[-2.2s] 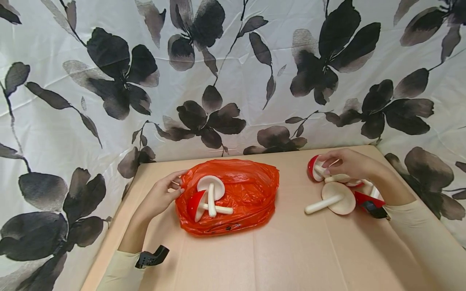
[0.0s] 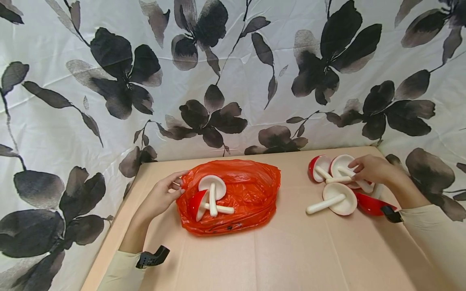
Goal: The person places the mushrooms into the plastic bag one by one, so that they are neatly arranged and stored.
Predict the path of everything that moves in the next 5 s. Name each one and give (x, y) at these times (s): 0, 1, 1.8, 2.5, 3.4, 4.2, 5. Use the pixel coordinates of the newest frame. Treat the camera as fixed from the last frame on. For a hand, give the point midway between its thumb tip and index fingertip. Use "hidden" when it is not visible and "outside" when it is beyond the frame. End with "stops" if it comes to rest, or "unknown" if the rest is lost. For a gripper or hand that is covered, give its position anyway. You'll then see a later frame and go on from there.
red-capped toy mushroom with white stem: (345, 169) (344, 167) (349, 161) (345, 150) (335, 147) (324, 146) (314, 146)
right hand: (353, 174) (353, 172) (353, 166) (347, 157) (336, 151) (328, 151) (318, 151)

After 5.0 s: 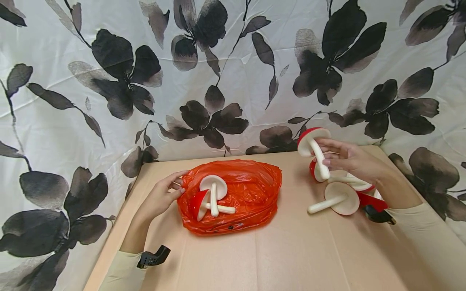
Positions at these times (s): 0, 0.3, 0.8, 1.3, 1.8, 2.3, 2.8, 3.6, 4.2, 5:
red-capped toy mushroom with white stem: (315, 146) (311, 147) (306, 149) (297, 151) (286, 156) (279, 159) (272, 164) (255, 166) (246, 167) (244, 175)
right hand: (320, 152) (317, 153) (312, 154) (302, 156) (292, 162) (285, 167) (276, 171) (260, 175) (247, 176) (243, 182)

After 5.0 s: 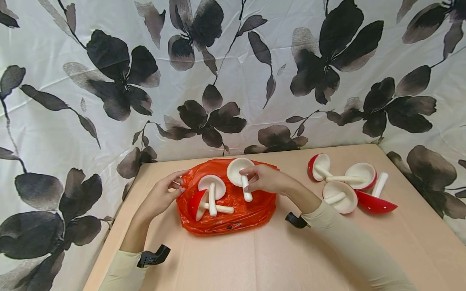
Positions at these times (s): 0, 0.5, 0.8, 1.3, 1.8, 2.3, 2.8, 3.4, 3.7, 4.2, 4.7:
red-capped toy mushroom with white stem: (242, 175) (239, 177) (237, 178) (235, 179) (231, 180) (230, 182) (231, 183) (235, 183) stops
right hand: (240, 183) (236, 184) (233, 184) (230, 186) (225, 186) (227, 191) (228, 194) (239, 196) (253, 187) (278, 175) (296, 170)

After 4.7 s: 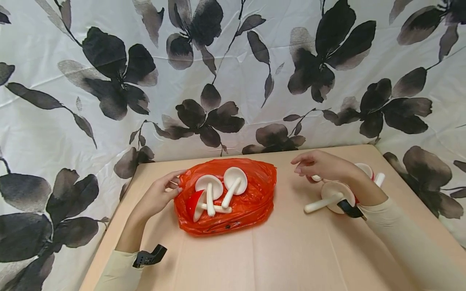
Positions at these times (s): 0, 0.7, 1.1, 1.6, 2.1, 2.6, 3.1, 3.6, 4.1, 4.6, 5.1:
red-capped toy mushroom with white stem: (333, 198) (333, 198) (333, 198) (333, 198) (334, 199) (330, 197) (321, 195) (309, 194) (308, 199) (305, 198) (302, 187)
right hand: (294, 169) (312, 170) (317, 179) (323, 190) (324, 192) (326, 202) (321, 202) (314, 197) (314, 206) (313, 203) (313, 192)

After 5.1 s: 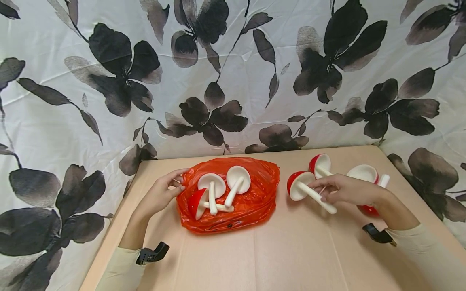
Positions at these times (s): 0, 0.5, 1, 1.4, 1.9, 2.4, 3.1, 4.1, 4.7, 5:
red-capped toy mushroom with white stem: (305, 188) (299, 177) (288, 168) (280, 164) (271, 163) (262, 165) (247, 165) (230, 164) (224, 166) (220, 168)
right hand: (317, 194) (309, 184) (296, 177) (288, 173) (279, 170) (270, 172) (253, 172) (235, 172) (226, 174) (222, 175)

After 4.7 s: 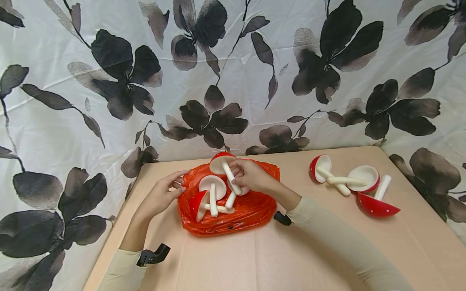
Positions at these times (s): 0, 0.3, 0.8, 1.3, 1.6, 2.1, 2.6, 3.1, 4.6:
right hand: (227, 175) (223, 177) (222, 174) (220, 180) (216, 183) (224, 196) (227, 199) (231, 192) (286, 170)

